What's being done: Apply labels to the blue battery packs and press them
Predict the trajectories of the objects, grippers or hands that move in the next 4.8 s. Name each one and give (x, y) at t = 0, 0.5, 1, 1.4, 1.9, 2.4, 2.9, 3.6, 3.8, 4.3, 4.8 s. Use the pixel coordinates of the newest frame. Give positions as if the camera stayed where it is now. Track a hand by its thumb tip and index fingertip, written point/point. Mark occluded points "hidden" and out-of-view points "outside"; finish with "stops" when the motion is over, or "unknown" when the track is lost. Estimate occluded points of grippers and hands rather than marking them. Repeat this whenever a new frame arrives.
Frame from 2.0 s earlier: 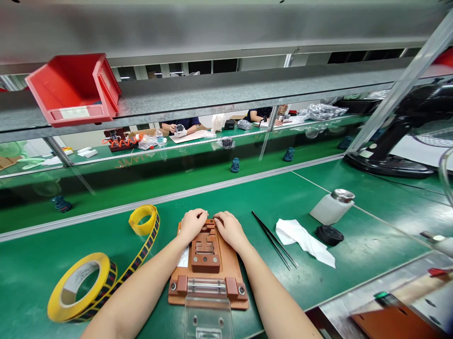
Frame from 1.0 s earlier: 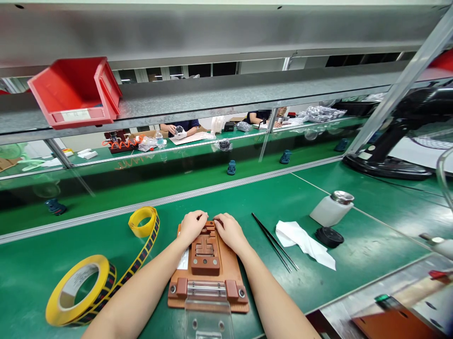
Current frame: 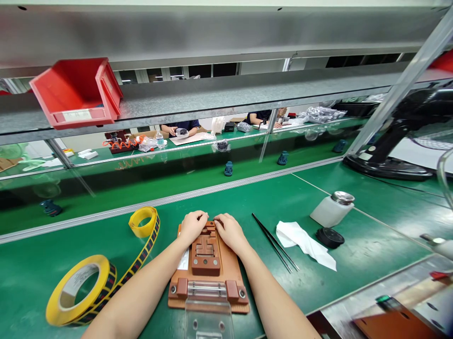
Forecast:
blue battery pack: (229, 169) (229, 169) (229, 169) (229, 169) (229, 169) (229, 169) (229, 169) (229, 169) (229, 169) (203, 156) (175, 180)
left hand: (206, 215)/(210, 221) (206, 215)/(210, 221) (205, 215)/(210, 221) (206, 215)/(210, 222) (206, 214)/(210, 220) (206, 214)/(210, 220) (206, 215)/(210, 220) (208, 208)/(209, 217) (208, 205)/(209, 215) (207, 203)/(208, 213) (191, 198)/(204, 208)
right hand: (217, 221)/(213, 221) (217, 221)/(213, 221) (217, 221)/(213, 221) (217, 221)/(213, 221) (217, 221)/(213, 221) (217, 221)/(213, 221) (217, 221)/(213, 222) (219, 213)/(215, 215) (219, 191)/(217, 194) (213, 170)/(215, 166) (207, 199)/(204, 190)

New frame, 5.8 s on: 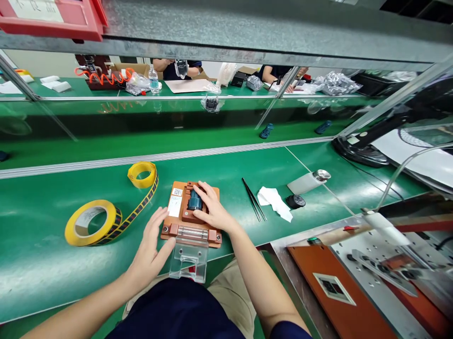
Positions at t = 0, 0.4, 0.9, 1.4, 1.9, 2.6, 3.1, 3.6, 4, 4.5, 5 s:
black tweezers: (253, 199) (249, 194) (259, 194) (239, 198) (195, 169) (203, 171) (226, 180) (225, 181) (225, 180) (223, 181) (253, 187)
yellow label roll with loose strip: (112, 215) (112, 215) (112, 215) (118, 216) (115, 229) (112, 223) (111, 217) stops
clear hinged jig cover: (189, 262) (194, 262) (196, 217) (196, 216) stops
left hand: (169, 236)/(168, 216) (172, 249)/(184, 252) (184, 198)/(186, 199) (156, 172)/(155, 172) (147, 185)/(141, 185) (152, 178)/(148, 182) (171, 202)/(170, 195) (190, 239)/(196, 224) (190, 238)/(197, 223) (195, 238)/(199, 211) (200, 225)/(197, 190)
right hand: (195, 209)/(195, 186) (250, 199)/(254, 194) (259, 197)/(258, 192) (240, 193)/(234, 192) (179, 173)/(182, 171) (184, 176)/(190, 175) (212, 186)/(214, 186) (212, 187)/(214, 187) (211, 187)/(213, 187) (210, 188)/(213, 187) (242, 188)/(244, 189)

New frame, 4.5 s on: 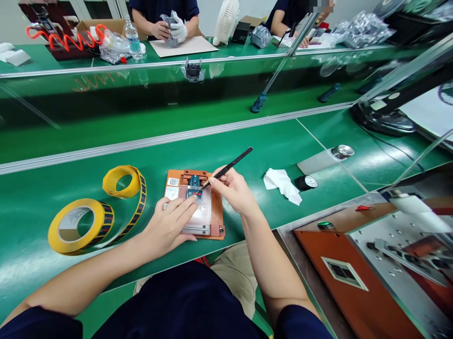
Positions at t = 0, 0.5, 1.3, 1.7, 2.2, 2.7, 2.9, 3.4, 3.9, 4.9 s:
blue battery pack: (194, 186) (194, 186) (194, 186) (194, 186) (193, 187) (212, 189) (217, 194) (201, 197) (225, 196) outside
black tweezers: (225, 169) (262, 174) (246, 200) (246, 200) (246, 200) (246, 200) (246, 200) (246, 200) (246, 200) hidden
clear hinged jig cover: (196, 210) (194, 208) (196, 259) (195, 259) (190, 256) stops
left hand: (194, 234)/(198, 205) (199, 220)/(193, 182) (195, 264)/(205, 257) (193, 264)/(205, 257) (189, 244)/(201, 239) (214, 176)/(214, 165) (223, 182)/(222, 170) (211, 175)/(206, 187) (221, 181)/(221, 170) outside
right hand: (208, 179)/(212, 176) (247, 176)/(249, 175) (205, 205)/(194, 199) (200, 203)/(190, 197) (186, 202)/(199, 191) (215, 201)/(213, 196) (231, 194)/(221, 203) (213, 202)/(201, 206) (215, 214)/(229, 186) unknown

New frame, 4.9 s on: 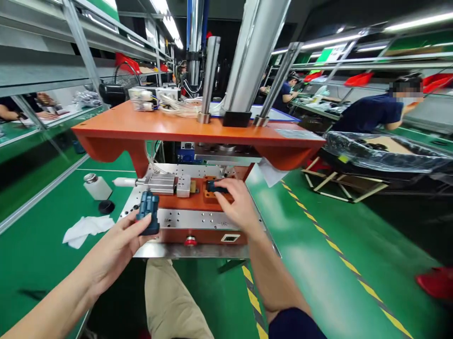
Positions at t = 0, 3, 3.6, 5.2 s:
black tweezers: hidden (62, 282) (48, 286) hidden
right hand: (216, 193)/(212, 185) (61, 293)/(75, 274) (50, 297)/(63, 276) outside

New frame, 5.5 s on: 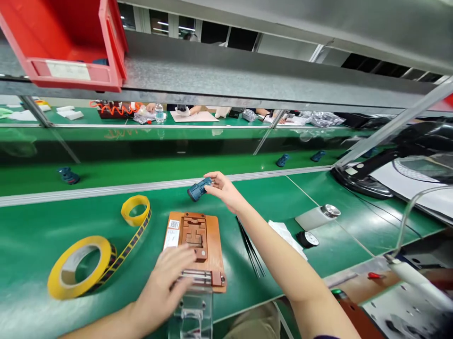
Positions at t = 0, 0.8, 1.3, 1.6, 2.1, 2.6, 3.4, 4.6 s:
blue battery pack: (199, 188) (195, 230) stops
black tweezers: (249, 246) (249, 246) (249, 246) (248, 241) (249, 242) (255, 231) (173, 204) (227, 211)
yellow label roll with loose strip: (105, 253) (105, 253) (105, 253) (105, 253) (107, 254) (109, 254) (101, 274) (114, 251)
clear hinged jig cover: (191, 315) (191, 315) (191, 323) (194, 258) stops
left hand: (187, 270)/(194, 251) (163, 245)/(167, 233) outside/(185, 321) (170, 257)/(186, 243) (163, 207)/(162, 204) (151, 205)/(143, 199) (137, 225)/(136, 226) (191, 273)/(194, 251)
right hand: (205, 186)/(205, 177) (193, 247)/(194, 212) (204, 239)/(203, 218) (245, 246)/(247, 236) (251, 252)/(251, 246) (258, 247)/(257, 242) (157, 212)/(165, 207) (214, 217)/(217, 217)

